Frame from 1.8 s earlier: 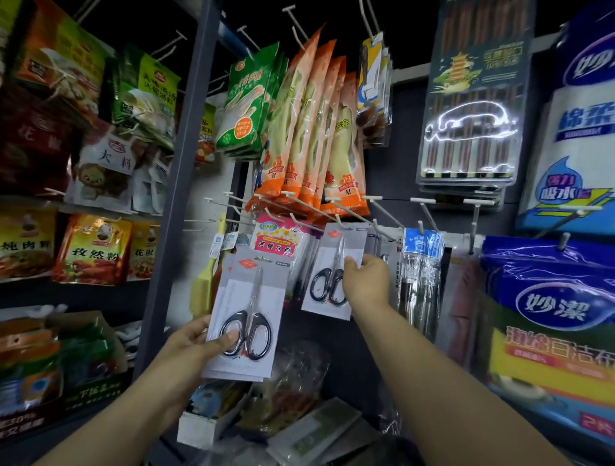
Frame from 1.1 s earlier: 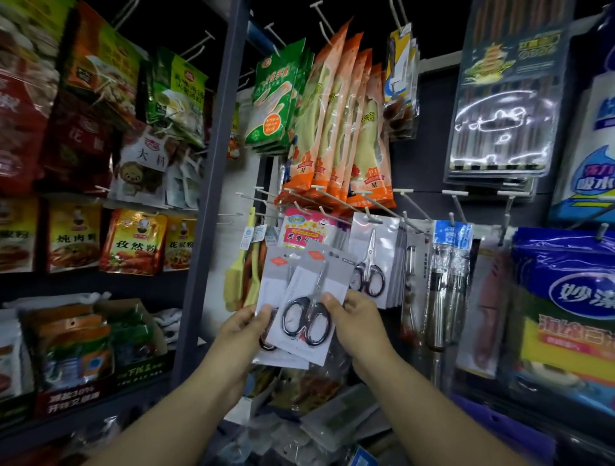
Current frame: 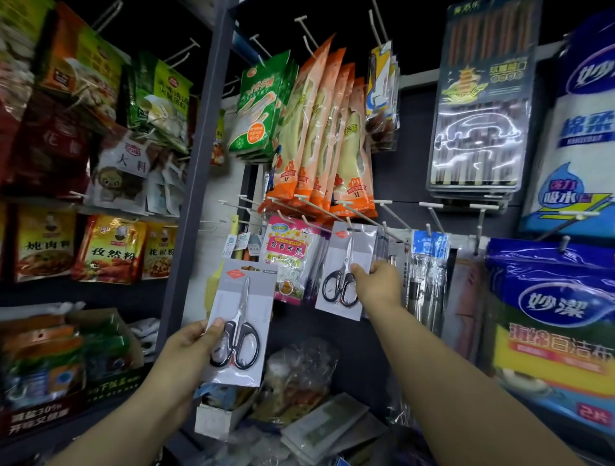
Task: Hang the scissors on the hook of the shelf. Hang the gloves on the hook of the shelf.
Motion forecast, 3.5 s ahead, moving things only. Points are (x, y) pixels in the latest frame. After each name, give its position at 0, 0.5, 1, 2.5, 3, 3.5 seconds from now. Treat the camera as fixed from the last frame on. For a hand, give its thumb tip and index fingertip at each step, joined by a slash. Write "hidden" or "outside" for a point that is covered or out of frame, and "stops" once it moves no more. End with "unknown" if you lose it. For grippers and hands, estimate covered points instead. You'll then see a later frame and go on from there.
carded black-handled scissors: (239, 322) (259, 321) (315, 278) (348, 270) hidden hidden
left hand: (224, 321)/(236, 327) (241, 321)/(254, 325) (249, 309)/(253, 314) (192, 369)/(193, 372) unknown
right hand: (353, 261)/(359, 268) (295, 302)/(306, 296) (327, 273)/(327, 298) (306, 370)/(309, 370) outside unknown

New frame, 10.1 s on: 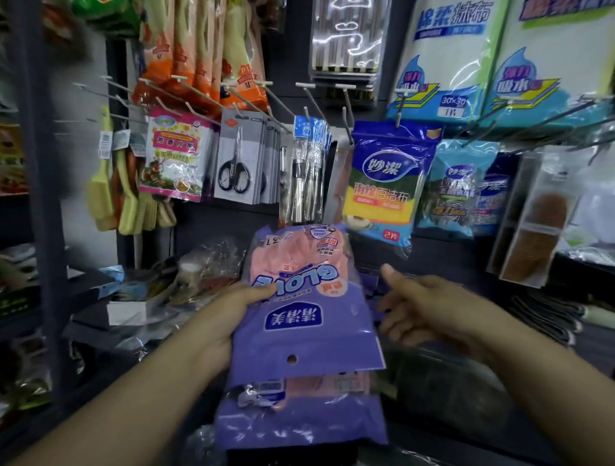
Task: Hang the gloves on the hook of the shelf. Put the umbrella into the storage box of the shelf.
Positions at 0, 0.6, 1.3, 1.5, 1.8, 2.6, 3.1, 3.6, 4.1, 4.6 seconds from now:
purple packs of pink gloves: (303, 312) (340, 278) (345, 289) (348, 285) (347, 291) (343, 294) (328, 283) stops
left hand: (280, 294)/(289, 297) (303, 269)/(315, 275) (262, 278)/(272, 278) (274, 276)/(282, 276) (281, 283)/(288, 280) (272, 303)/(277, 301) (201, 341)/(206, 335) unknown
right hand: (375, 269)/(374, 315) (366, 287)/(358, 290) (364, 288)/(375, 301) (380, 287)/(383, 285) (374, 287)/(376, 292) (374, 304)/(368, 287) (301, 334)/(305, 302) outside unknown

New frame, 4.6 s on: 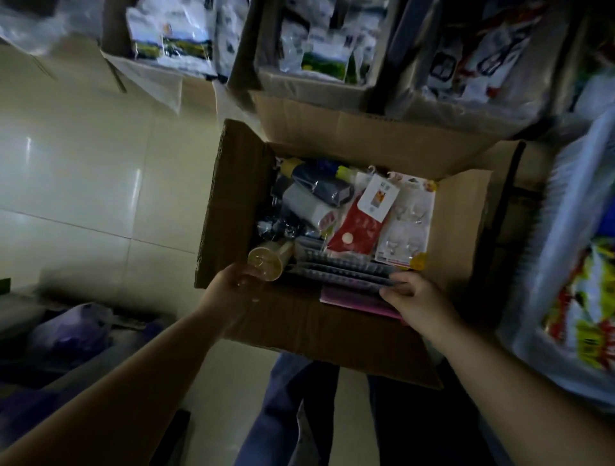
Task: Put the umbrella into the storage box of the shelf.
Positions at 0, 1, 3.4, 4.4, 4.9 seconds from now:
left hand: (255, 282)/(262, 276) (273, 249)/(279, 244) unknown
right hand: (377, 286)/(385, 276) (311, 198)/(339, 175) unknown

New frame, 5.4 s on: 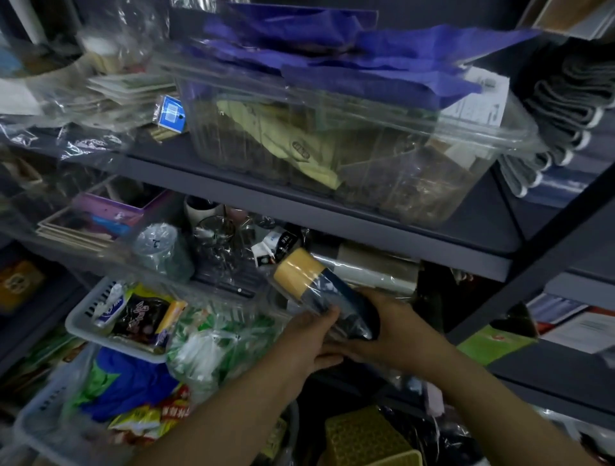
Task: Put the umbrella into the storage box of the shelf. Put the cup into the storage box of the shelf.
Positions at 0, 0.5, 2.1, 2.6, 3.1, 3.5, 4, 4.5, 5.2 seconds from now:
navy folded umbrella with yellow cap: (327, 294) (356, 303) hidden hidden hidden hidden hidden hidden (375, 309)
cream and yellow mug: hidden hidden outside outside outside outside outside outside (75, 285)
dark translucent cup in plastic wrap: hidden hidden outside outside outside outside outside outside (226, 250)
left hand: (339, 309)/(343, 319) (234, 330)/(241, 327) outside outside outside outside outside outside (86, 295)/(91, 282)
right hand: (339, 345)/(340, 295) (384, 336)/(374, 280) outside outside outside outside outside (1, 366)/(10, 382) (254, 248)/(265, 267)

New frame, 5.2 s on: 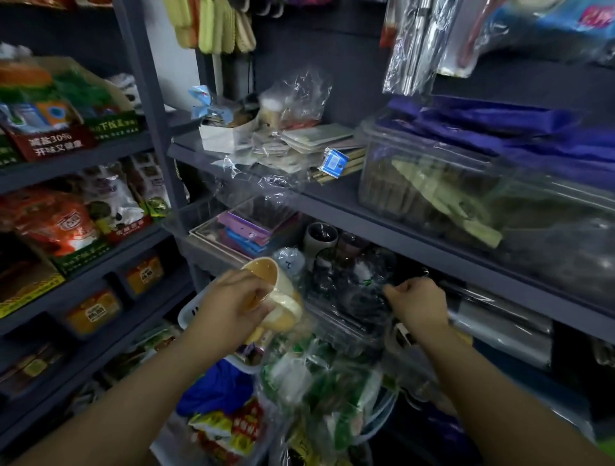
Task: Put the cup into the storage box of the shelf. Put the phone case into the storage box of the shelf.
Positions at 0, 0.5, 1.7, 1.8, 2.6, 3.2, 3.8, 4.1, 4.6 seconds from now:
cream and yellow mug: (272, 293) (313, 265) (344, 284) (346, 292) (339, 305) (327, 309) hidden hidden hidden
dark translucent cup in plastic wrap: (363, 283) (371, 273) (381, 266) (381, 266) (381, 266) (381, 266) hidden hidden hidden
left hand: (275, 303)/(271, 292) (318, 273)/(311, 270) (329, 295)/(329, 279) (320, 295)/(321, 277) (285, 315)/(286, 297) (164, 381)/(161, 365) outside outside outside
right hand: (388, 286)/(402, 307) (384, 269)/(393, 278) (360, 309)/(367, 311) (363, 308)/(367, 309) (324, 311)/(320, 282) (233, 331)/(230, 319) outside outside outside

